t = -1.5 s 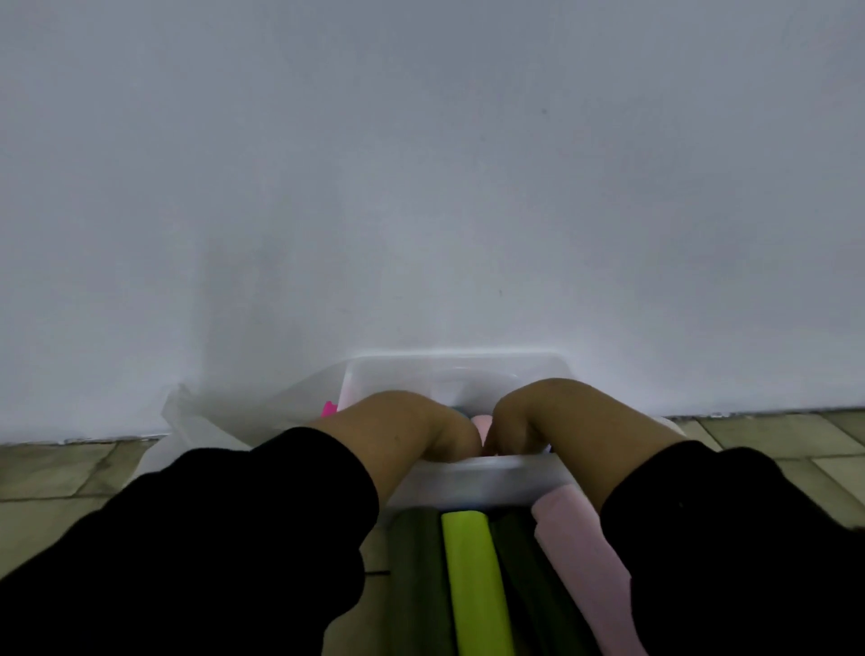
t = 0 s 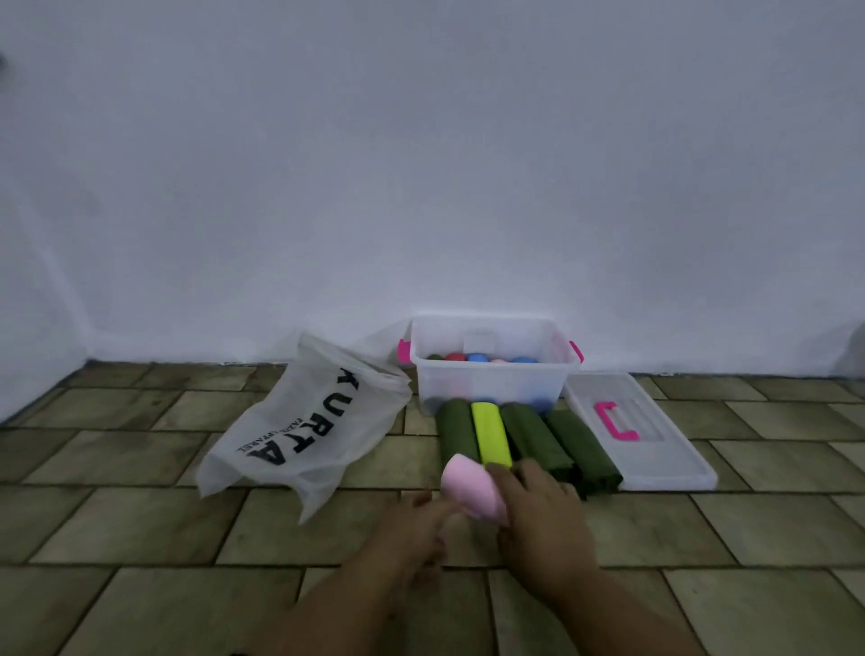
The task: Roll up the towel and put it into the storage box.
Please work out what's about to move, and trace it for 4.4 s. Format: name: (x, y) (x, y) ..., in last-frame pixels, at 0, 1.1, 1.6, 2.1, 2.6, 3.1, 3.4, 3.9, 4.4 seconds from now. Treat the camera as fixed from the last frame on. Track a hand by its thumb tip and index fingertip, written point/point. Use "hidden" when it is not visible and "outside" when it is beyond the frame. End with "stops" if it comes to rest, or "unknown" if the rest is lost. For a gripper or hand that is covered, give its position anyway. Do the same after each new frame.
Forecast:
pink towel: (476, 490) (441, 533) (460, 542) (469, 537) (473, 559) (476, 548) (477, 544) (472, 528) (456, 558)
left hand: (459, 495)/(446, 498) (446, 461)/(455, 478) (453, 503)/(455, 486) (456, 524)/(463, 506) (457, 529)/(463, 505) (474, 553)/(472, 520) (463, 532)/(456, 519) (461, 517)/(457, 495) (454, 508)/(413, 471)
right hand: (499, 529)/(489, 476) (402, 568)/(449, 468) (427, 594)/(463, 528) (443, 586)/(472, 526) (514, 564)/(483, 529) (495, 549)/(477, 520) (497, 566)/(487, 523) (484, 540)/(472, 499) (455, 554)/(458, 558)

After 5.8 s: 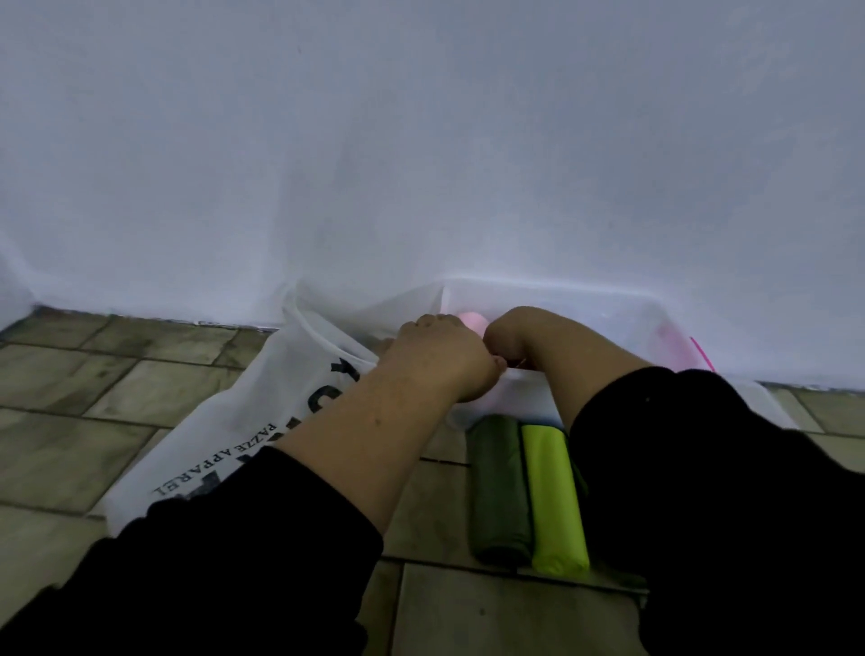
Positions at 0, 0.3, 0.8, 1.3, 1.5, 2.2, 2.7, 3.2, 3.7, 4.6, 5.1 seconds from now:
dark green rolled towel: (499, 490) (499, 490) (498, 486) (465, 568) (462, 572) (551, 313) (518, 344) (515, 343) (510, 341) (509, 344) (506, 336)
lime green rolled towel: (554, 500) (554, 500) (554, 500) (554, 500) (554, 500) (554, 500) (554, 500) (554, 500) (554, 500) (554, 500) (519, 474)
left hand: (498, 353)/(460, 333) (496, 356)/(433, 313) (506, 432)/(469, 399) (467, 524)/(486, 560) (482, 530)/(483, 539) (582, 250)/(524, 246) (502, 341)/(498, 340) (490, 346)/(500, 349) (506, 345)/(501, 354) (504, 337)/(503, 348) (526, 466)/(513, 444)
right hand: (487, 360)/(495, 369) (527, 303)/(529, 299) (483, 494)/(494, 457) (451, 604)/(478, 586) (454, 634)/(482, 590) (574, 302)/(562, 296) (525, 347)/(525, 356) (516, 336)/(529, 333) (522, 358)/(529, 361) (569, 309)/(563, 297) (511, 489)/(530, 450)

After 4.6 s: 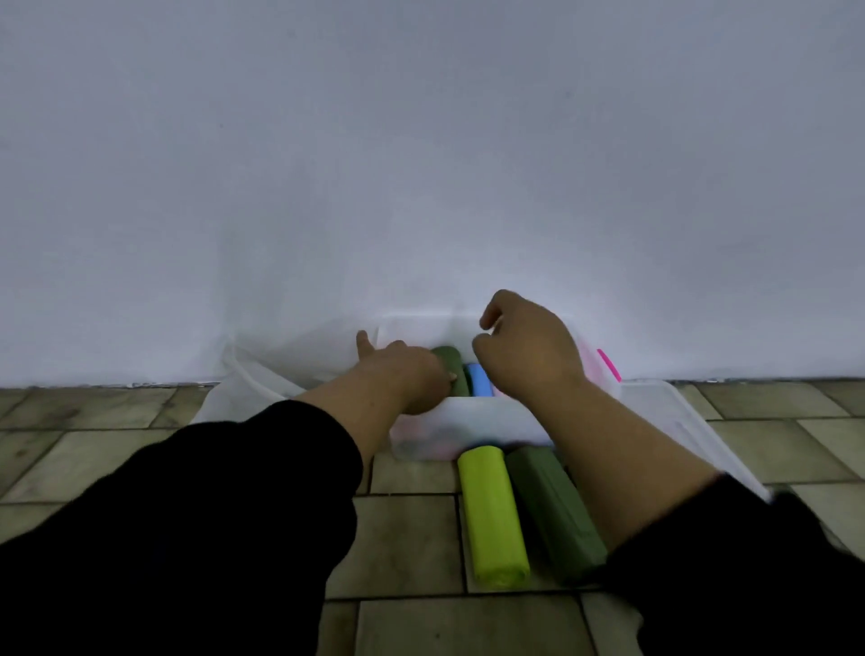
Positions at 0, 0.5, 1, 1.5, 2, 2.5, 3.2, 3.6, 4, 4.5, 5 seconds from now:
lime green rolled towel: (492, 517) (462, 493) (449, 549) (515, 339) (483, 371) (479, 370) (491, 367) stops
dark green rolled towel: (557, 514) (557, 514) (557, 514) (557, 514) (557, 514) (557, 514) (520, 501) (471, 557) (483, 524) (482, 568) (445, 555)
left hand: (438, 367)/(441, 377) (466, 486)/(454, 467) (464, 511)/(452, 497) (473, 361)/(463, 359) (456, 372)/(448, 377) (456, 374)/(451, 377) (530, 523)/(528, 521) (476, 520)/(509, 534) (504, 487)/(494, 482) (453, 464)/(445, 440) (459, 477)/(465, 498)
right hand: (488, 338)/(483, 327) (454, 510)/(470, 471) (438, 553)/(467, 523) (507, 331)/(519, 328) (486, 373)/(499, 383) (478, 380)/(502, 383) (514, 498)/(539, 448) (455, 579)/(476, 529) (479, 543)/(467, 507) (498, 572)/(465, 530) (406, 605)/(458, 492)

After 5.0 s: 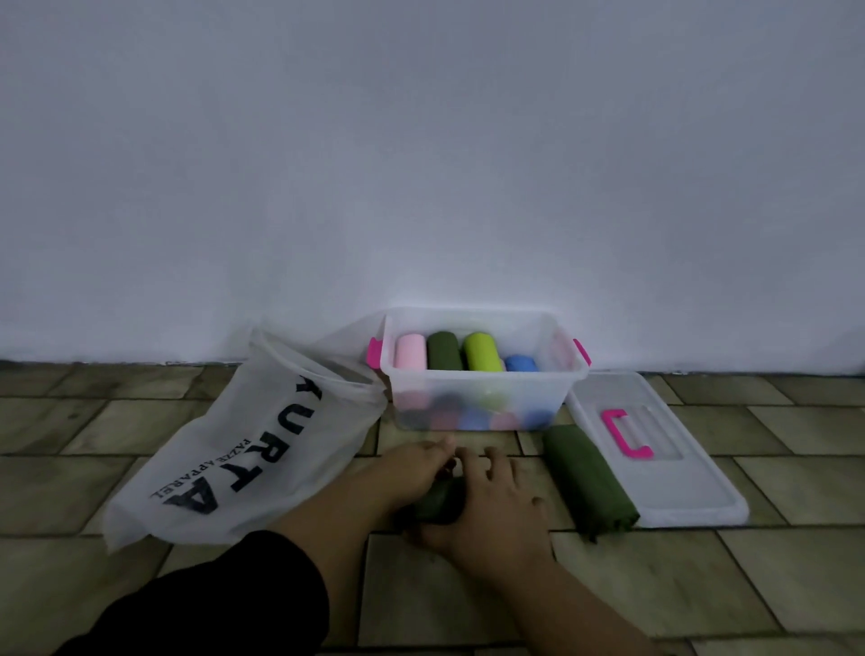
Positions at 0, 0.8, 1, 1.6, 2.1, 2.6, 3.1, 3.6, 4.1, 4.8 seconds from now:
dark green rolled towel: (439, 502) (461, 534) (463, 527) (467, 513) (474, 486) (525, 342) (498, 352) stops
dark green rolled towel: (589, 479) (589, 479) (589, 479) (589, 479) (589, 479) (589, 479) (589, 479) (589, 479) (572, 465) (456, 505)
left hand: (452, 435)/(457, 457) (469, 495)/(453, 502) (461, 494)/(456, 496) (448, 465)/(411, 437) (479, 445)/(449, 400) (488, 353)/(469, 344) (488, 353)/(478, 364) (493, 355)/(479, 366) (480, 435)/(484, 433) (459, 482)/(473, 507)
right hand: (408, 527)/(451, 448) (469, 547)/(468, 512) (477, 525)/(458, 495) (463, 504)/(467, 502) (470, 488)/(460, 469) (520, 340)/(535, 335) (501, 364)/(513, 369) (521, 326)/(512, 321) (556, 442)/(573, 434) (450, 527)/(466, 483)

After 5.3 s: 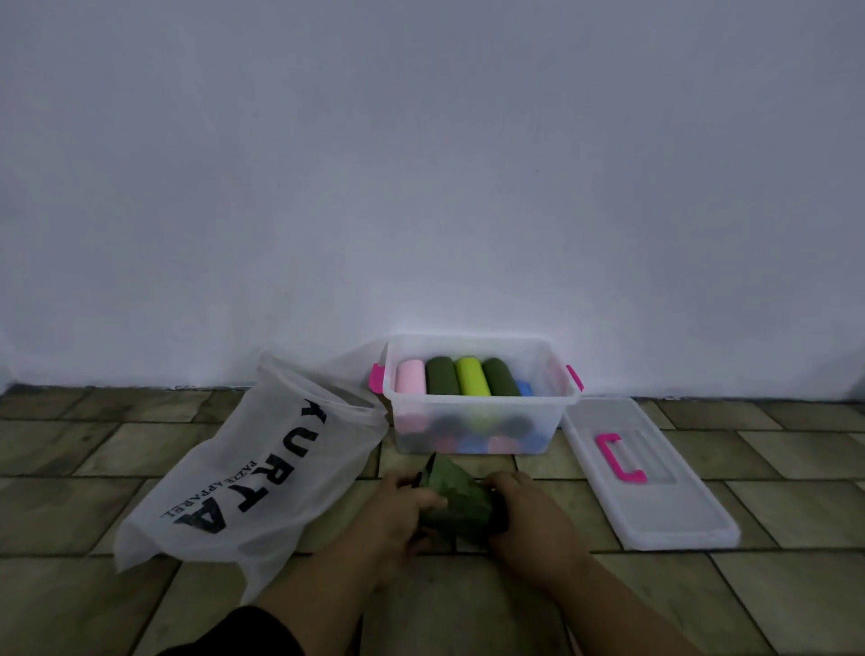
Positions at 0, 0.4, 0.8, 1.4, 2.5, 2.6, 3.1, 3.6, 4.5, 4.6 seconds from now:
dark green rolled towel: (457, 502) (455, 521) (461, 556) (454, 530) (464, 547) (470, 539) (446, 524) (453, 542) (522, 370) (521, 375)
left hand: (446, 499)/(431, 480) (446, 503)/(432, 473) (465, 565)/(440, 487) (458, 466)/(457, 487) (472, 512)/(464, 511) (482, 545)/(477, 524) (446, 476)/(434, 475) (462, 496)/(437, 470) (467, 382)/(448, 378) (465, 382)/(449, 382)
right hand: (468, 527)/(470, 483) (462, 550)/(467, 481) (469, 577)/(464, 518) (415, 576)/(469, 476) (493, 543)/(474, 514) (484, 529)/(465, 502) (460, 535)/(456, 498) (453, 526)/(464, 534) (521, 366)/(547, 346) (523, 374)/(529, 364)

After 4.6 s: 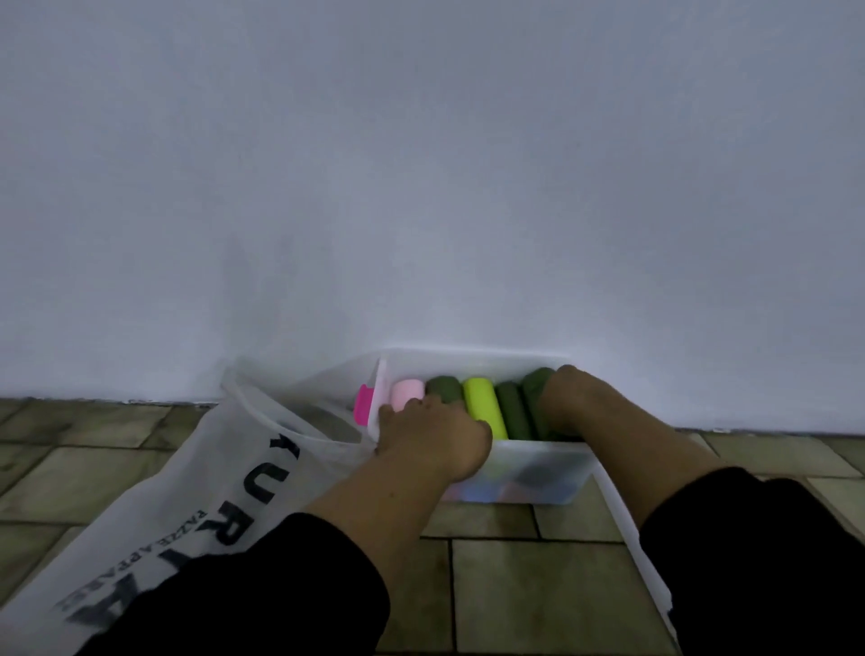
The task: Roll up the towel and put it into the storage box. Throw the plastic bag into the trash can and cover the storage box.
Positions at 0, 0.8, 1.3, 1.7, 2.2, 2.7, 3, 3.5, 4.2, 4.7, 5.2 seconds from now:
white printed plastic bag: (210, 500) (210, 500) (216, 502) (268, 627) outside outside outside outside hidden outside outside
left hand: (475, 416)/(455, 410) (479, 416)/(457, 416) (319, 518)/(274, 462) outside (388, 603)/(313, 580) outside/(434, 586) outside/(465, 605) outside outside outside outside
right hand: (547, 405)/(555, 389) (532, 435)/(531, 432) (358, 532)/(352, 496) outside/(407, 582) outside outside outside/(508, 636) outside unknown

